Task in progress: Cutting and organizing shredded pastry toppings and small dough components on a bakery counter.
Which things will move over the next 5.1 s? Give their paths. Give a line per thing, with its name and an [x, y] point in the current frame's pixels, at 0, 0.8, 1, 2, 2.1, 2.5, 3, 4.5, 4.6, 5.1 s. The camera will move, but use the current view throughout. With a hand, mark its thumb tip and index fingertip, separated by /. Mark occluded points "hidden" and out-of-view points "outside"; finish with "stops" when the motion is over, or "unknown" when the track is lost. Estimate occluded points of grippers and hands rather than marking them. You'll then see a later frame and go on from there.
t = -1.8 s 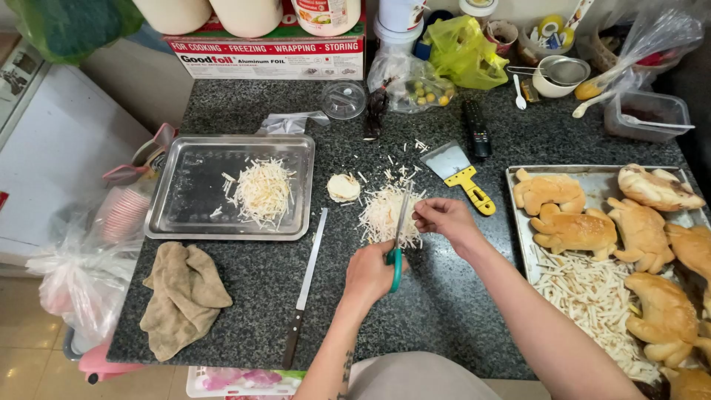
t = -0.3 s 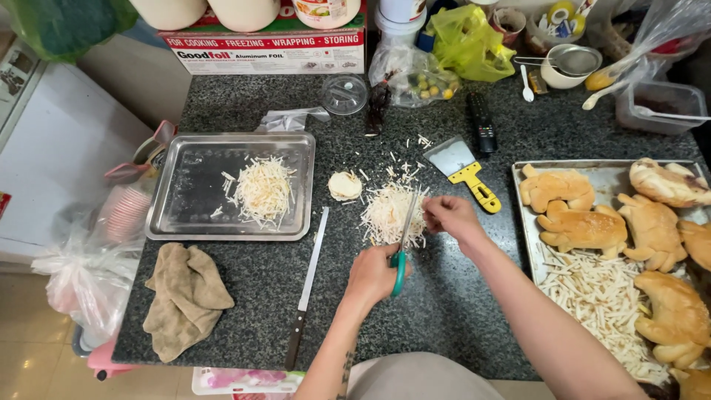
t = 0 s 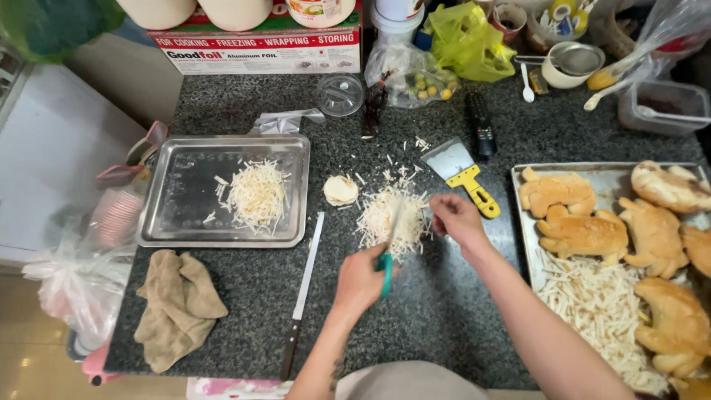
teal-handled scissors: [389, 248] [320, 259] [317, 255] [357, 243] [367, 242] [386, 247] [397, 256] [393, 255] [394, 255] [393, 260]
round white dough slices: [340, 189] [325, 189] [322, 182] [416, 195] [420, 199] [428, 194] [418, 204] [407, 223] [407, 223] [419, 212]
left hand: [400, 268]/[388, 248] [330, 269]/[326, 258] [327, 265]/[324, 255] [367, 261]/[361, 245] [375, 263]/[370, 243] [393, 267]/[387, 252] [403, 279]/[397, 266] [401, 275]/[399, 269] [403, 276]/[399, 271] [404, 283]/[398, 271]
right hand: [431, 202]/[431, 205] [335, 205]/[323, 175] [327, 197]/[319, 168] [420, 191]/[419, 177] [425, 194]/[419, 190] [423, 201]/[428, 195] [412, 213]/[414, 207] [401, 219]/[405, 220] [401, 219]/[404, 220] [413, 210]/[416, 209]

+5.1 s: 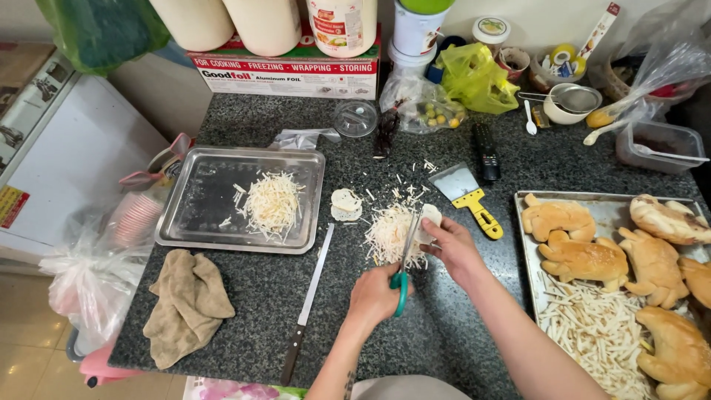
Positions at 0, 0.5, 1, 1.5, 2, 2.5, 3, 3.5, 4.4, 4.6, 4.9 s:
round white dough slices: [429, 221] [427, 223] [426, 226] [422, 233] [420, 235] [439, 227] [436, 230] [432, 232] stops
right hand: [424, 220]/[426, 220] [422, 222]/[424, 223] [422, 225]/[424, 225] [415, 231]/[416, 232] [413, 234]/[417, 234] [428, 227]/[433, 224] [421, 230]/[426, 230] [418, 233]/[423, 235] stops

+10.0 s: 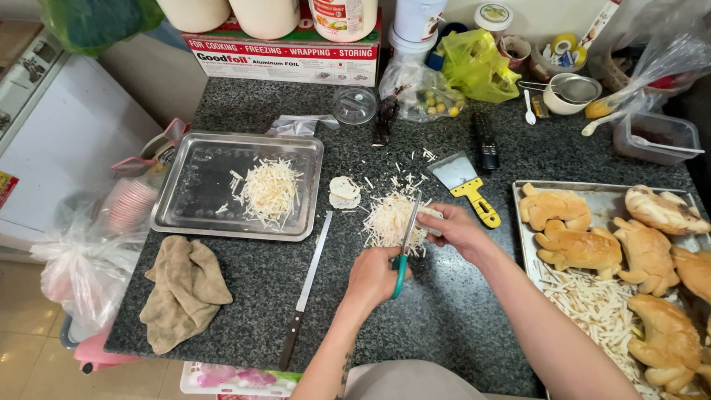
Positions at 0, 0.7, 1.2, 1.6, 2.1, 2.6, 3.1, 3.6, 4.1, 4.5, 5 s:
left hand: [410, 271]/[405, 271] [412, 275]/[404, 273] [411, 276]/[404, 276] [412, 275]/[404, 277] [409, 276]/[404, 272] [411, 276]/[403, 275] [411, 276]/[407, 274] [411, 275]/[404, 270] [412, 264]/[406, 252] [408, 262]/[405, 257] [407, 265]/[402, 265]

